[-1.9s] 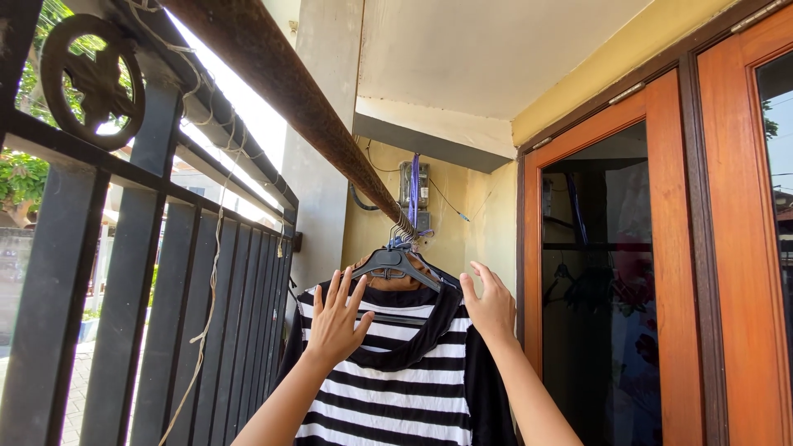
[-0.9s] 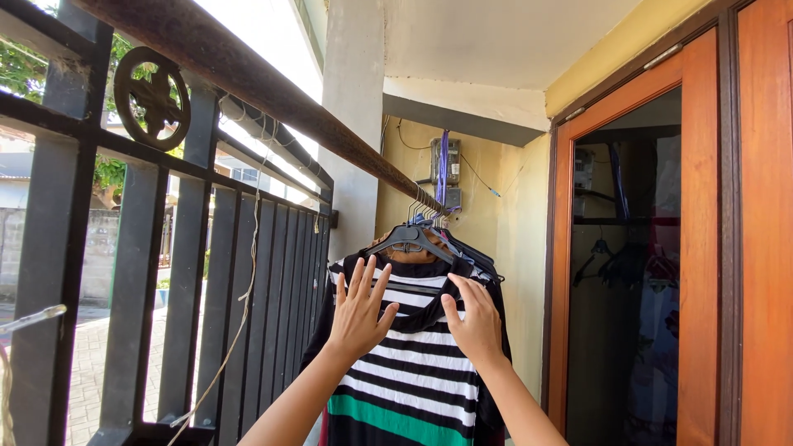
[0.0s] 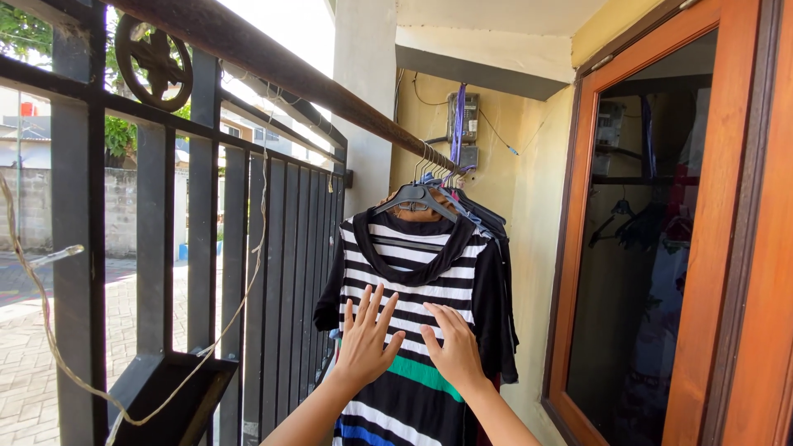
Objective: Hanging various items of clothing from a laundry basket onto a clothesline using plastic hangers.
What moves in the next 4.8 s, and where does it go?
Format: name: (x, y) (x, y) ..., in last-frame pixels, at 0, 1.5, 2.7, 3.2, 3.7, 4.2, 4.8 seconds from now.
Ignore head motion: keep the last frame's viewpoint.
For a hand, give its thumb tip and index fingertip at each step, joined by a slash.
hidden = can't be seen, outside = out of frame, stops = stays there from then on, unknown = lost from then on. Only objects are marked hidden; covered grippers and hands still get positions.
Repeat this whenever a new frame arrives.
left hand: (401, 332)/(394, 294) (390, 420)/(383, 382) outside/(365, 429) outside outside outside outside
right hand: (424, 325)/(427, 304) (399, 403)/(400, 383) outside/(385, 430) outside outside outside outside

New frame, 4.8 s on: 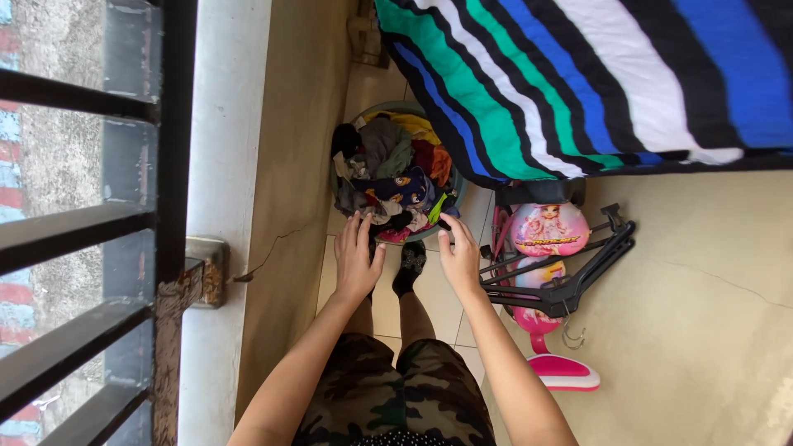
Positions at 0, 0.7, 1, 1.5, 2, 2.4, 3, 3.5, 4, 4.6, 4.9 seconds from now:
sage green T-shirt: (396, 156) (396, 156) (396, 156) (396, 156) (410, 157) (417, 159) (425, 160) (409, 183) (399, 206) (405, 229) (414, 250)
left hand: (381, 245)/(367, 214) (391, 221)/(380, 196) (392, 211)/(381, 188) (396, 201)/(387, 182) (402, 202)/(396, 183) (402, 201)/(395, 184) (406, 204)/(397, 188) (384, 180)/(403, 181) (383, 188)/(400, 188) (389, 234)/(408, 225) (368, 235)/(392, 223)
right hand: (442, 231)/(443, 214) (433, 212)/(433, 200) (432, 203)/(432, 192) (425, 185)/(426, 174) (408, 174)/(418, 165) (434, 174)/(433, 169) (453, 183)/(449, 175) (447, 214)/(429, 199) (419, 252)/(405, 259) (450, 217)/(427, 210) (472, 228)/(462, 201)

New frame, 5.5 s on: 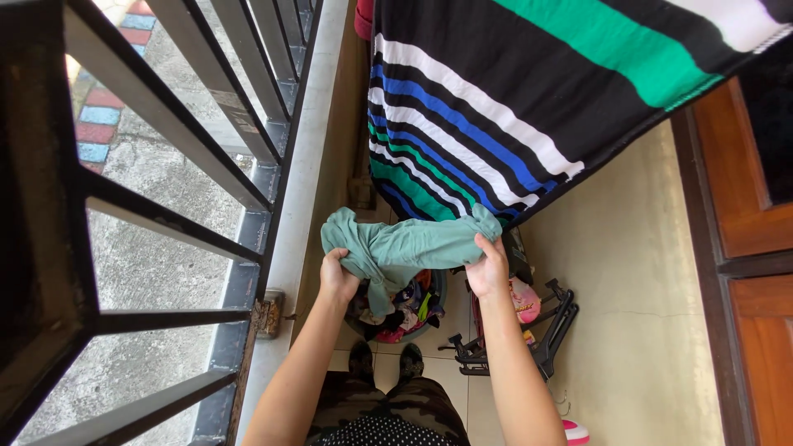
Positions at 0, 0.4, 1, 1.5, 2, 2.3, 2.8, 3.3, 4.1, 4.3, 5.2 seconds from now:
sage green T-shirt: (409, 245) (427, 251) (415, 292) (398, 253) (406, 261) (404, 249) (428, 254) (434, 242) (423, 265) (420, 268) (402, 255)
left hand: (345, 248)/(355, 236) (379, 235)/(366, 215) (437, 244)/(443, 223) (408, 206)/(426, 205) (381, 174)/(395, 170) (418, 187)/(431, 174) (398, 221)/(407, 174) (409, 233)/(421, 220) (399, 258)/(401, 228) (390, 250)/(395, 229) (382, 213)/(398, 201)
right hand: (476, 236)/(481, 214) (437, 237)/(430, 220) (452, 221)/(451, 205) (419, 230)/(407, 223) (432, 231)/(445, 221) (417, 251)/(417, 209) (477, 203)/(441, 201) (523, 206)/(465, 195) (490, 212)/(472, 209) (483, 212)/(469, 213) (473, 242)/(472, 224)

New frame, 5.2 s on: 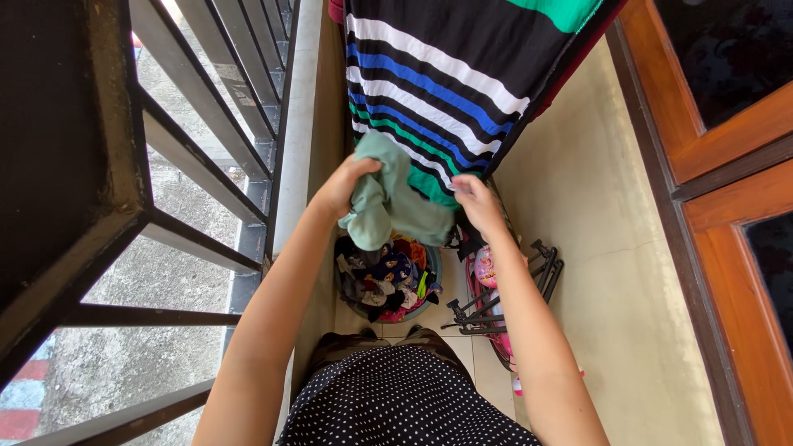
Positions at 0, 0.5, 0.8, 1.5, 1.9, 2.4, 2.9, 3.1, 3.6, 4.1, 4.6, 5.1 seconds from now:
sage green T-shirt: (394, 198) (402, 220) (403, 195) (406, 230) (430, 216) (404, 197) (413, 186) (410, 196) (410, 189) (414, 182) (434, 135) (457, 95)
left hand: (374, 161)/(387, 154) (386, 175)/(394, 167) (372, 179)/(367, 171) (411, 193)/(415, 170) (412, 210)/(401, 216) (355, 164)/(357, 158) (348, 156)/(355, 140) (349, 156)/(361, 140) (338, 144)/(344, 115) (333, 132)/(337, 129) (340, 50)/(341, 51) outside
right hand: (455, 194)/(453, 179) (426, 186)/(431, 180) (441, 179)/(461, 173) (422, 178)/(416, 169) (465, 156)/(466, 143) (457, 187)/(468, 179) (483, 162)/(484, 154) (486, 159)/(488, 153) (503, 153)/(496, 138) (505, 145)/(499, 145) (546, 91)/(539, 76) (594, 22)/outside

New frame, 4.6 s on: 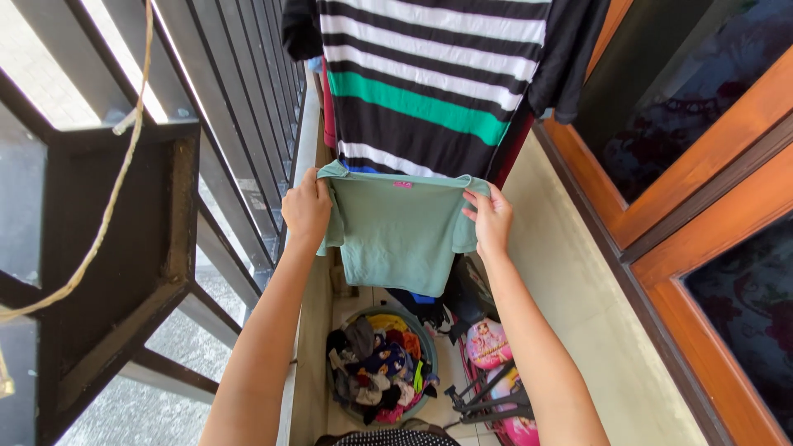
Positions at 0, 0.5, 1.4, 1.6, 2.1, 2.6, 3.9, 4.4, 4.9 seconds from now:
sage green T-shirt: (399, 229) (411, 199) (466, 136) (472, 119) (469, 63) (471, 35) (466, 53) (455, 73) (451, 84)
left hand: (320, 176)/(320, 176) (321, 119)/(328, 130) (359, 27)/(363, 54) (361, 6)/(368, 25) outside outside outside outside outside
right hand: (478, 190)/(471, 180) (496, 145)/(491, 128) (552, 64)/(552, 36) (551, 35)/(551, 7) outside outside outside outside outside

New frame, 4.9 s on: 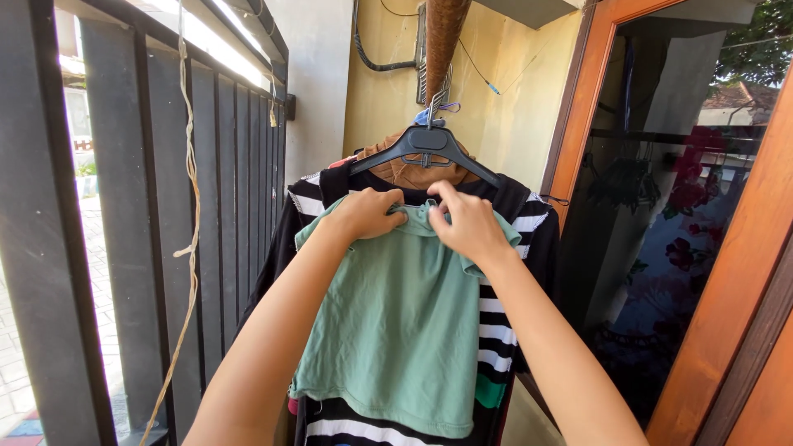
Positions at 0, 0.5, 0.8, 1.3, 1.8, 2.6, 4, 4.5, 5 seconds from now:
sage green T-shirt: (399, 316) (403, 320) (409, 313) (408, 314) (405, 307) (399, 307) (384, 294) (400, 281) (396, 287)
left hand: (403, 219)/(397, 204) (413, 213)/(400, 201) (412, 225)/(406, 222) (423, 233)/(418, 209) (415, 234)/(407, 220) (404, 229)/(390, 222) (360, 213)/(352, 215) (365, 196)/(360, 201) (381, 201)/(351, 218)
right hand: (433, 208)/(433, 193) (434, 218)/(453, 215) (424, 209)/(444, 212) (357, 231)/(354, 223) (389, 183)/(393, 183) (485, 244)/(506, 230) (456, 228)/(465, 231) (469, 195)/(466, 192) (453, 223)/(468, 222)

